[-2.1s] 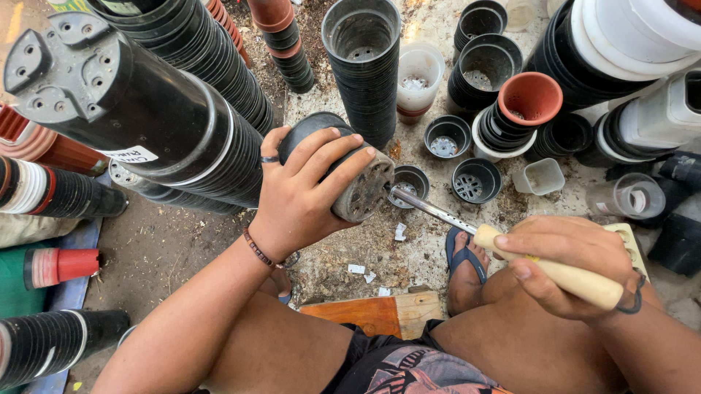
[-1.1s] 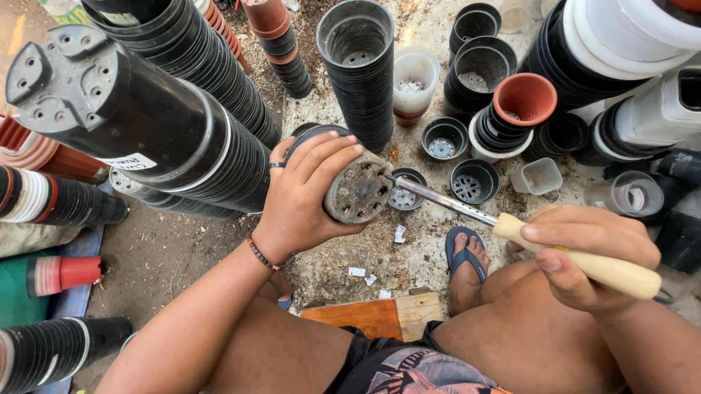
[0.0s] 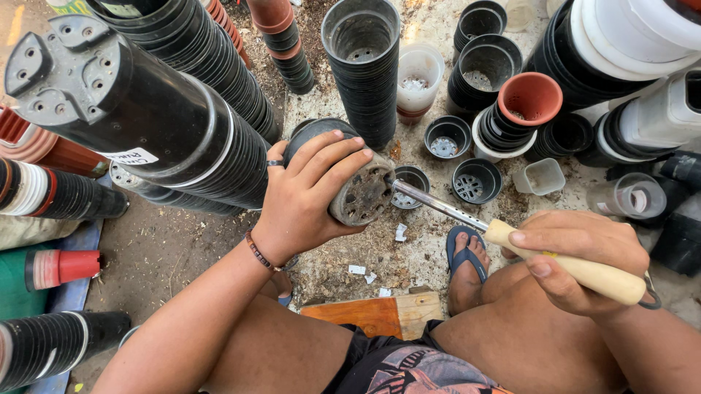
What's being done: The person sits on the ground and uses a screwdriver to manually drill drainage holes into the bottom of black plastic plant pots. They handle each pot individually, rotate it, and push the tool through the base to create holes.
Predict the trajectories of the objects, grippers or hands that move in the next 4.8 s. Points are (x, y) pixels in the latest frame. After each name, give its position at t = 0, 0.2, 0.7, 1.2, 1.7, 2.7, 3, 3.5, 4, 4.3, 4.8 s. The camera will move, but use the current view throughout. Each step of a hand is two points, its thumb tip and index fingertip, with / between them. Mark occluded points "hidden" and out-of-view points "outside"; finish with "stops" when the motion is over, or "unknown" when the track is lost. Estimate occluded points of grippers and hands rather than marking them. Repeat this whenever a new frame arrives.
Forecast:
left hand: (365, 226)/(368, 157) (366, 223)/(368, 155) (368, 221)/(367, 150) (372, 220)/(365, 148) (373, 218)/(365, 149) (379, 221)/(365, 147) (381, 219)/(362, 141) (378, 221)/(360, 141) (374, 227)/(361, 145) (374, 228)/(363, 147) (366, 229)/(367, 156)
right hand: (531, 251)/(522, 229) (532, 248)/(523, 227) (525, 254)/(522, 229) (521, 254)/(521, 227) (522, 247)/(523, 225) (518, 251)/(518, 228) (515, 254)/(516, 227) (527, 246)/(524, 225) (526, 255)/(524, 231) stops

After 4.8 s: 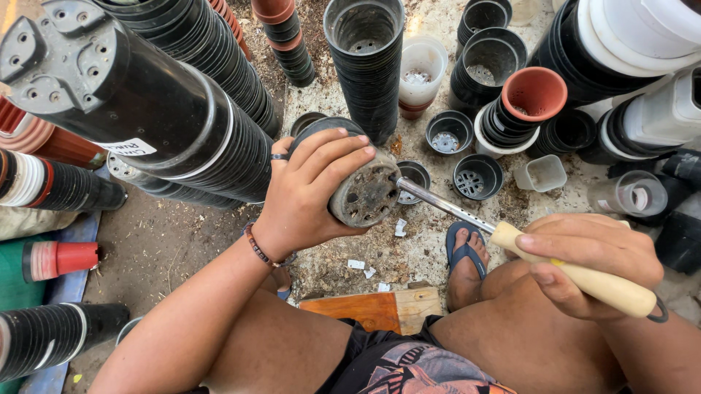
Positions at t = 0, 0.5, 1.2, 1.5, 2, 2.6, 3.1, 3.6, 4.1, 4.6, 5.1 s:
metal tool with cream wooden handle: (513, 239) (523, 242) (511, 240) (511, 235) (509, 236) (515, 233) (514, 234) (505, 238) (528, 231) (508, 242) (504, 242)
left hand: (368, 226)/(370, 153) (370, 229)/(371, 155) (366, 215)/(385, 165) (368, 212)/(384, 163) (371, 216)/(379, 161) (371, 225)/(377, 160) stops
right hand: (534, 259)/(529, 235) (555, 259)/(545, 236) (534, 255)/(528, 235) (541, 249)/(531, 229) (541, 252)/(528, 229) (549, 251)/(534, 228) (544, 248)/(531, 226) (525, 257)/(522, 233) (563, 243)/(549, 223) (532, 259)/(524, 236) (527, 261)/(524, 237)

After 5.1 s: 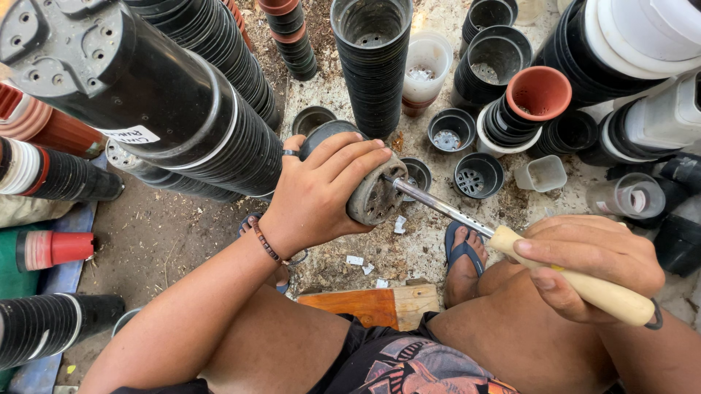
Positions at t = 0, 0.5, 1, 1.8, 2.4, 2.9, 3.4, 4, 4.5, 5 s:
metal tool with cream wooden handle: (512, 243) (507, 244) (501, 247) (500, 242) (505, 238) (503, 234) (513, 250) (501, 259) (493, 254) (489, 255)
right hand: (535, 263)/(532, 239) (531, 263)/(527, 241) (523, 265)/(520, 243) (523, 259)/(517, 239) (529, 257)/(520, 234) (525, 258)/(521, 231) (546, 270)/(531, 246) (528, 280)/(517, 255) (513, 273)/(507, 247) (502, 279)/(499, 252)

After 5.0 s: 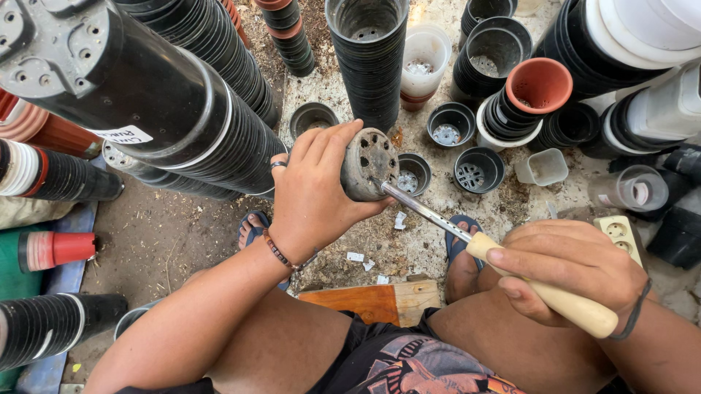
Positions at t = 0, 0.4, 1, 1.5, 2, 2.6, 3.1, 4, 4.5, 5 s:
small black plastic plant pot: (354, 164) (354, 165) (355, 167) (355, 169) (357, 170) (364, 173) (364, 178) (354, 173) (353, 169) (351, 168)
metal tool with cream wooden handle: (489, 252) (486, 253) (485, 253) (484, 256) (481, 256) (486, 256) (485, 256) (508, 253) (488, 255) (521, 250)
left hand: (384, 203)/(358, 122) (386, 202)/(358, 125) (388, 206)/(360, 126) (389, 209)/(362, 128) (390, 211)/(365, 129) (389, 218)/(373, 132) (387, 223)/(375, 136) (376, 217)/(372, 137) (374, 212)/(374, 139) (375, 213)/(364, 134)
right hand: (502, 276)/(499, 248) (498, 279)/(495, 249) (493, 280)/(491, 253) (490, 283)/(489, 256) (488, 282)/(486, 258) (495, 284)/(490, 257) (496, 286)/(491, 260) (535, 276)/(523, 248) (510, 277)/(501, 250) (558, 270)/(537, 243)

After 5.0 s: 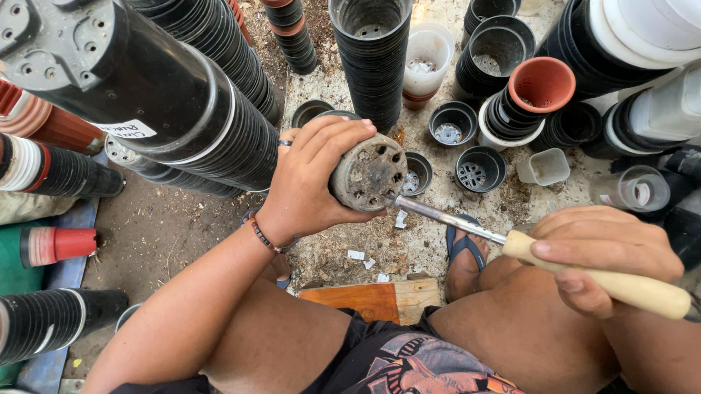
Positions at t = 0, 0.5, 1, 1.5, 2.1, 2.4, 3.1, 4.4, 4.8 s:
metal tool with cream wooden handle: (527, 248) (529, 252) (514, 254) (510, 252) (504, 252) (501, 250) (499, 252) (488, 264) (485, 268)
left hand: (380, 211)/(370, 131) (377, 209)/(367, 131) (371, 213)/(376, 137) (371, 214)/(377, 140) (374, 203)/(381, 142) (375, 202)/(383, 142) (381, 208)/(389, 140) (377, 217)/(373, 130) (372, 224)/(373, 134)
right hand: (565, 269)/(544, 242) (564, 272)/(547, 245) (549, 269)/(531, 244) (539, 268)/(526, 244) (522, 264)/(512, 244) (519, 263)/(510, 242) (513, 265)/(503, 244) (495, 300)/(493, 269) (493, 305)/(490, 274)

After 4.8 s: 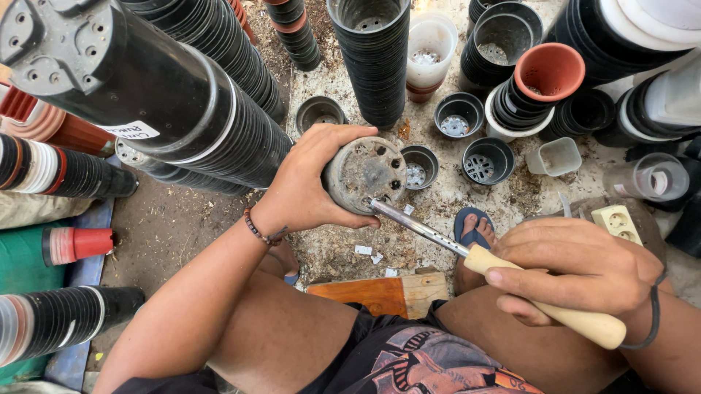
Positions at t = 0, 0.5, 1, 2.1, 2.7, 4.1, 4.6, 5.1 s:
small black plastic plant pot: (360, 174) (359, 180) (359, 183) (349, 174) (343, 167) (345, 150) (341, 147) (358, 152)
metal tool with cream wooden handle: (487, 264) (481, 269) (480, 272) (501, 263) (476, 264) (512, 221) (517, 239) (577, 182)
left hand: (374, 221)/(372, 130) (369, 229)/(378, 141) (368, 229)/(382, 145) (364, 216)/(373, 142) (367, 215)/(370, 131) (374, 186)/(368, 137) (373, 187)/(366, 130) (379, 196)/(366, 121)
right hand: (496, 301)/(492, 269) (489, 305)/(483, 276) (485, 306)/(480, 278) (517, 294)/(509, 262) (479, 288)/(473, 268) (549, 222)/(524, 209) (548, 252)/(535, 230) (615, 209)/(599, 178)

